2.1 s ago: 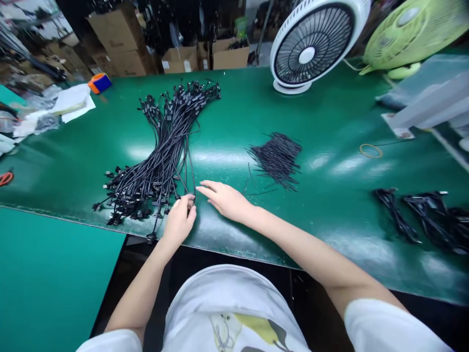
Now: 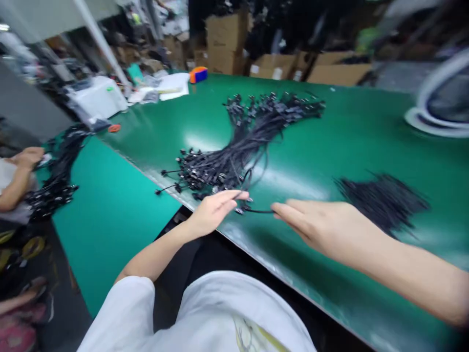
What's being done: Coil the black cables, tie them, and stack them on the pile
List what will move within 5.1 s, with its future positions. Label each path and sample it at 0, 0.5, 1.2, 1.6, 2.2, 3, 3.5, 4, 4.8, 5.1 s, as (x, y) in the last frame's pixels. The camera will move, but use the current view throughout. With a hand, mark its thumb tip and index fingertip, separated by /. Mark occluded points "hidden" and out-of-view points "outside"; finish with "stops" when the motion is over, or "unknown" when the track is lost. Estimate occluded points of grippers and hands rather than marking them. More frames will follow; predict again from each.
black cable: (253, 209) (272, 188) (312, 225) (302, 238) (315, 259) (311, 262) (301, 231) (313, 238) (300, 239) (282, 250)
black twist tie: hidden hidden hidden hidden hidden hidden (388, 230) (382, 221) hidden hidden
left hand: (237, 199)/(243, 195) (225, 173)/(234, 182) (313, 221)/(301, 236) (303, 263)/(294, 243) (319, 262)/(310, 271) (303, 264)/(288, 274) (307, 235)/(299, 243) (323, 241)/(315, 242) (299, 238)/(296, 246) (302, 249)/(294, 251)
right hand: (285, 210)/(281, 213) (368, 225)/(346, 215) (341, 222)/(318, 231) (319, 229)/(306, 225) (344, 216)/(323, 226) (338, 236)/(317, 237) (391, 233)/(381, 231) (383, 228)/(371, 226) (306, 240)/(297, 245) (303, 250)/(318, 266)

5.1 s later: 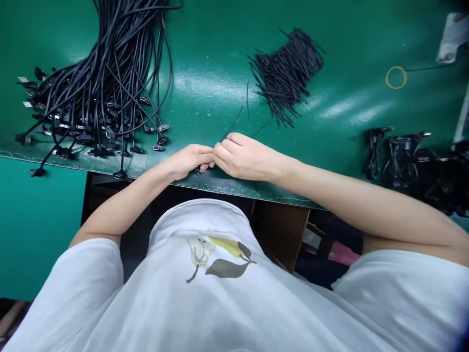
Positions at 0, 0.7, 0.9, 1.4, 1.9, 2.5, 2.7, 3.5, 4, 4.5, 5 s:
black cable: (201, 169) (224, 98) (231, 110) (217, 150) (237, 153) (258, 134) (266, 125) (274, 131) (325, 152) (371, 153) (371, 153)
black twist tie: hidden (217, 120) (222, 123) (209, 154) hidden hidden hidden hidden hidden hidden hidden
left hand: (220, 158)/(213, 163) (217, 118)/(225, 118) (215, 125)/(225, 118) (201, 135)/(219, 148) unknown
right hand: (214, 161)/(229, 168) (223, 118)/(219, 126) (222, 123)/(224, 134) (219, 154)/(217, 162) (221, 148)/(221, 158) (240, 146)/(234, 134) (241, 146)/(240, 121) (246, 128)/(226, 139) (318, 140)/(312, 139) (259, 155)/(259, 155) (166, 109)/(155, 109)

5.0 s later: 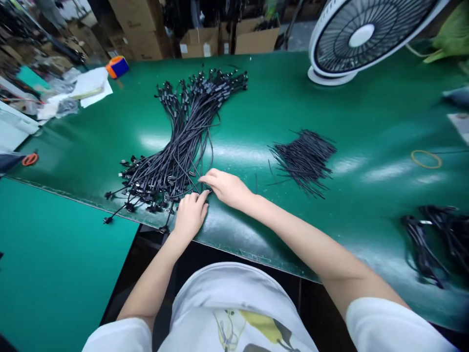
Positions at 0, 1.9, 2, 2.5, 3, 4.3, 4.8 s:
black cable: hidden (144, 178) (151, 166) (195, 207) (185, 180) (247, 230) (246, 238)
right hand: (209, 184)/(200, 182) (234, 83)/(221, 92) (242, 132)/(233, 135) (226, 196)/(230, 195) (259, 207)/(255, 205) (264, 192)/(241, 200) (258, 196)/(241, 218)

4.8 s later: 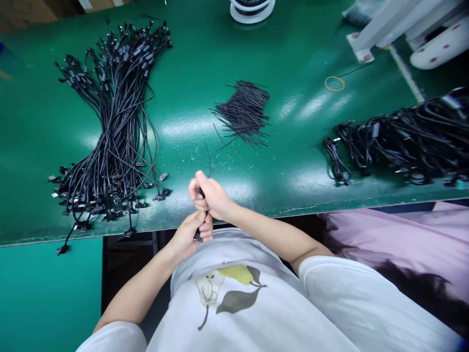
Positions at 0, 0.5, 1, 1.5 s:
black cable: (201, 210) (202, 209) (192, 200) (189, 189)
left hand: (208, 208)/(206, 220) (208, 210)/(209, 218) (195, 206)/(195, 216) (195, 193)/(196, 196)
right hand: (196, 168)/(192, 194) (191, 156)/(192, 185) (207, 162)/(205, 169) (237, 142)/(236, 140)

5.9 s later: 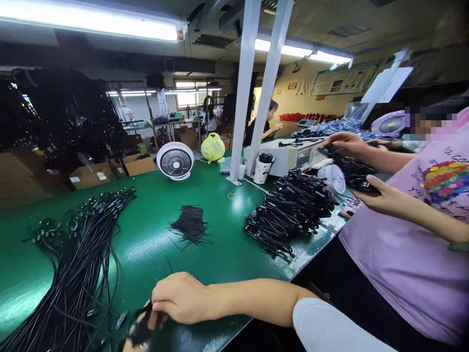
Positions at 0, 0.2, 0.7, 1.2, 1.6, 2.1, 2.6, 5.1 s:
black cable: (143, 323) (151, 300) (166, 287) (189, 320) (204, 311) (251, 232) (250, 238) hidden
black twist tie: hidden (156, 311) (168, 296) hidden hidden hidden hidden hidden
right hand: (153, 307)/(160, 311) (158, 316)/(167, 323) (171, 302)/(164, 284) (183, 318)/(189, 329) (205, 323)/(206, 318) (260, 243)/(260, 234) (239, 252)/(237, 247) (179, 308)/(181, 308)

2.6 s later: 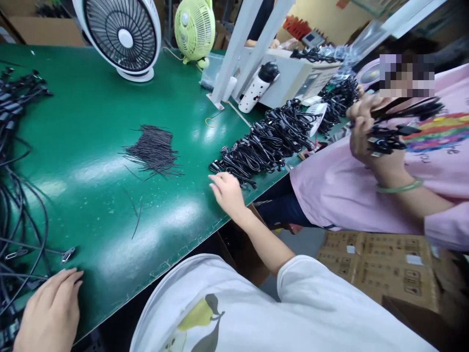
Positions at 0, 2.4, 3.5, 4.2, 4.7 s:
black cable: hidden (126, 281) (71, 252) (128, 254) (132, 254)
right hand: (208, 184)/(206, 178) (138, 262)/(142, 254) (163, 261)/(167, 257) (123, 230)/(134, 241) (109, 282)/(120, 252)

